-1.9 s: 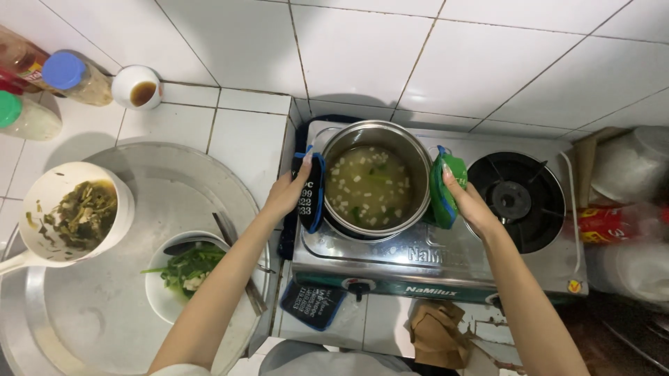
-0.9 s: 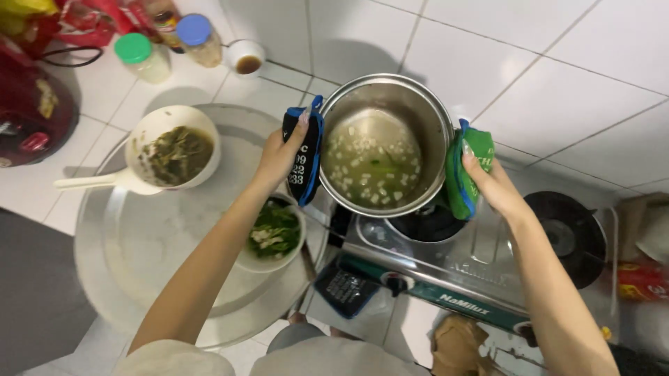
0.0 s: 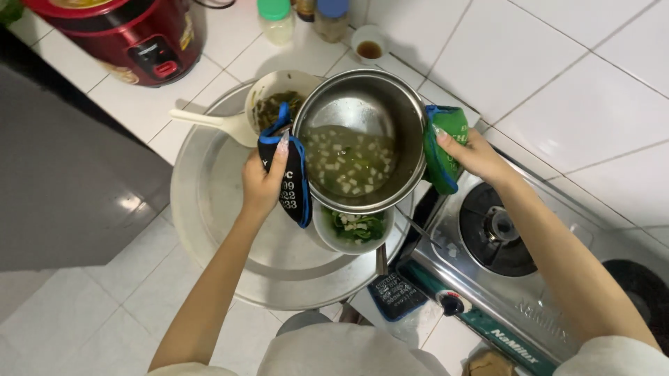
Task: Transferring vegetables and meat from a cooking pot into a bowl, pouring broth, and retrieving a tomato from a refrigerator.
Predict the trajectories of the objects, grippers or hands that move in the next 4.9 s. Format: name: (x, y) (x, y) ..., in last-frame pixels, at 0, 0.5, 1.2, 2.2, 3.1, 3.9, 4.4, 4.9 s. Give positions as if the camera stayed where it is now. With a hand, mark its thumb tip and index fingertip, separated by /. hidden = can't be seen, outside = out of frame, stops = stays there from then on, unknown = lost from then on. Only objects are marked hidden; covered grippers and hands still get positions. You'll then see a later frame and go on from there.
stainless steel pot: (360, 141) (344, 144) (339, 139) (341, 141) (345, 140) (348, 142) (355, 145) (358, 150)
black pot holder with blue trim: (289, 175) (279, 187) (277, 183) (277, 189) (284, 191) (287, 198) (292, 201) (295, 212)
green pot holder: (445, 146) (423, 136) (416, 134) (415, 141) (418, 141) (422, 142) (431, 143) (437, 146)
left hand: (283, 147)/(283, 149) (275, 169)/(271, 158) (281, 181)/(273, 169) (290, 194)/(274, 177) (298, 205)/(280, 180) (299, 212)/(297, 186) (305, 216)/(281, 196) (305, 220)/(283, 205)
right hand: (441, 133)/(434, 135) (418, 135)/(416, 138) (411, 139)/(413, 140) (414, 160)/(411, 140) (419, 161)/(416, 137) (424, 159)/(421, 135) (433, 158)/(430, 136) (440, 163)/(438, 137)

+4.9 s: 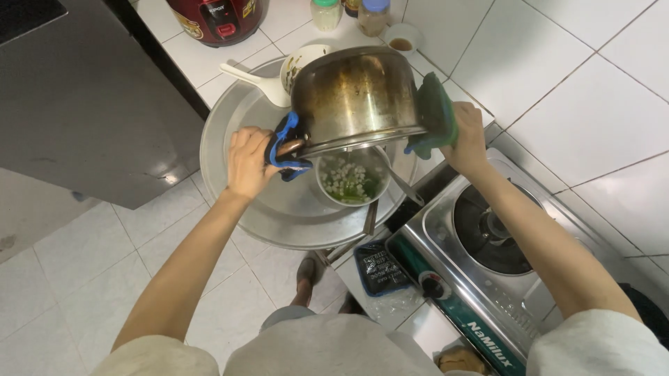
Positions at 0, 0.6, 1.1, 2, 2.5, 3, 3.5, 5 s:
stainless steel pot: (356, 102) (361, 103) (362, 100) (356, 104) (316, 104) (301, 110) (283, 106) (284, 89)
black pot holder with blue trim: (286, 149) (288, 150) (291, 146) (279, 150) (222, 119) (211, 108) (191, 117) (211, 111)
green pot holder: (434, 116) (439, 117) (439, 116) (445, 96) (409, 123) (378, 148) (360, 136) (379, 303)
left hand: (294, 160)/(277, 140) (295, 163)/(278, 142) (297, 161)/(281, 136) (275, 117)/(285, 124) (220, 69)/(243, 92) (215, 65)/(244, 78) (197, 68)/(225, 77) (207, 69)/(227, 75)
right hand: (434, 134)/(436, 106) (438, 131)/(440, 110) (440, 132)/(440, 110) (434, 87)/(433, 91) (413, 102)/(410, 108) (389, 128)/(399, 129) (370, 115)/(380, 121) (408, 198)/(415, 189)

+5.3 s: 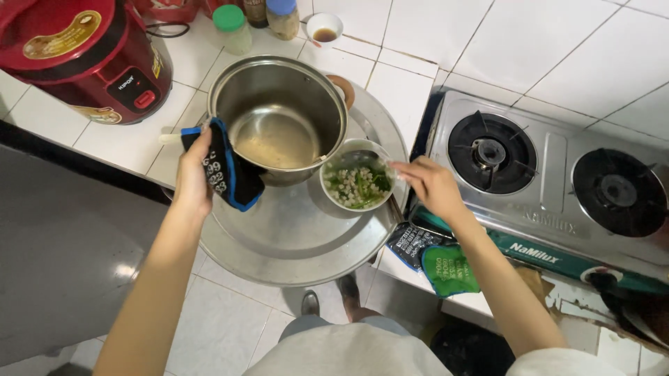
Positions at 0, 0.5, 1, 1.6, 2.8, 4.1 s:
stainless steel pot: (278, 117) (312, 92) (342, 93) (338, 86) (352, 117) (295, 105)
black pot holder with blue trim: (226, 169) (257, 136) (282, 130) (279, 125) (284, 156) (227, 155)
black ladle with metal handle: (380, 163) (439, 104) (379, 123) (422, 138) (372, 139) (390, 162)
left hand: (203, 130)/(220, 127) (246, 100)/(255, 103) (279, 89)/(284, 91) (276, 84)/(282, 89) (282, 116)/(287, 118) (214, 114)/(226, 115)
right hand: (403, 174)/(395, 163) (527, 129)/(511, 121) (426, 125)/(411, 119) (490, 172)/(477, 157) (415, 152)/(401, 142) (429, 200)/(415, 187)

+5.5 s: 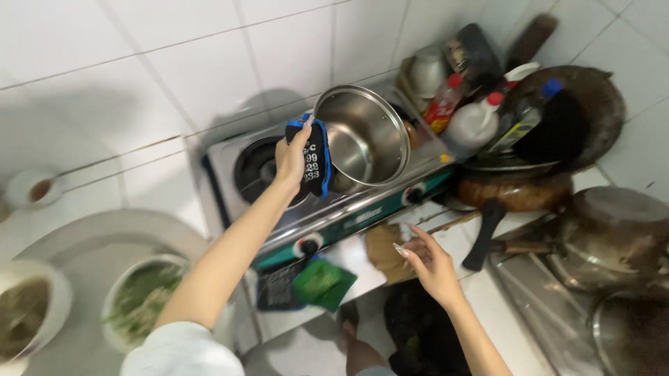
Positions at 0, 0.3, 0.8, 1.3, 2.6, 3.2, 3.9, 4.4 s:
stainless steel pot: (361, 136) (391, 104) (380, 106) (372, 112) (383, 105) stops
black pot holder with blue trim: (309, 159) (344, 144) (330, 160) (320, 162) (362, 260) (351, 233) stops
left hand: (307, 127)/(316, 134) (349, 102)/(351, 108) (338, 118)/(338, 122) (323, 127)/(328, 137) (380, 272)/(381, 279) (339, 319)/(356, 309) (284, 347)/(306, 343) outside
right hand: (406, 254)/(411, 228) (445, 223)/(451, 196) (454, 212)/(453, 191) (465, 231)/(464, 211) (478, 341)/(472, 321) (421, 290)/(410, 273) (382, 292)/(370, 278) (282, 297)/(273, 291)

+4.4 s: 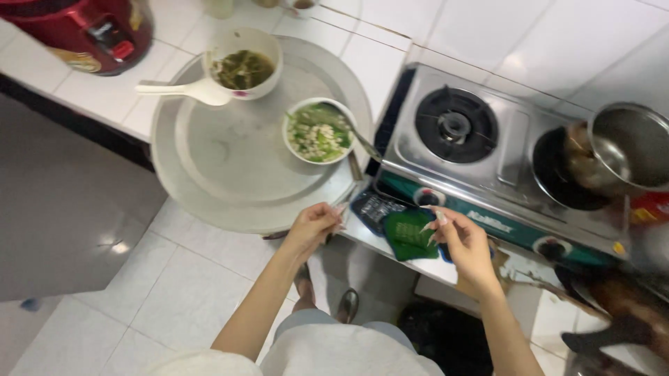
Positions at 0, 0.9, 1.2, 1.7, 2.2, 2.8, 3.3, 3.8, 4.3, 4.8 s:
white bowl of greens and meat: (319, 132) (319, 132) (322, 116) (324, 118) (321, 115) (316, 101) (318, 96) (326, 75) stops
left hand: (337, 217)/(333, 219) (284, 135)/(289, 149) (289, 123)/(294, 139) (294, 116)/(295, 135) (290, 106)/(290, 129) (287, 88)/(283, 110) (289, 86)/(285, 105) (257, 125)/(257, 132) (71, 201)/(106, 209) outside
right hand: (443, 220)/(433, 210) (369, 91)/(375, 106) (353, 88)/(368, 115) (351, 80)/(366, 108) (346, 71)/(362, 100) (338, 44)/(351, 78) (357, 52)/(363, 74) (387, 53)/(386, 65) (221, 120)/(225, 130) (33, 261)/(47, 266)

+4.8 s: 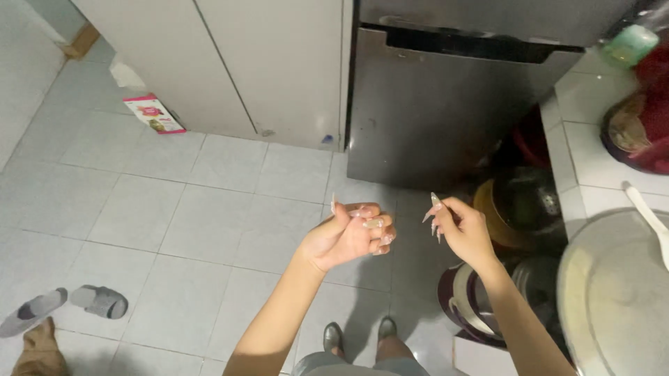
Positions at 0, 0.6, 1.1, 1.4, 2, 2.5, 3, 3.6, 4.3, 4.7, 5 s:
gray upper refrigerator door: (486, 17) (486, 17) outside outside (514, 45) (562, 45) outside stops
left hand: (334, 203)/(356, 223) (286, 94)/(284, 99) (267, 49)/(270, 58) (237, 24)/(249, 38) (269, 11)/(274, 27) (319, 15)/(323, 25) outside outside outside outside outside
right hand: (438, 206)/(431, 212) (395, 77)/(382, 83) (401, 37)/(376, 46) (395, 24)/(375, 33) (424, 110)/(406, 107) (488, 155)/(484, 132) (449, 139)/(438, 132) outside outside outside outside

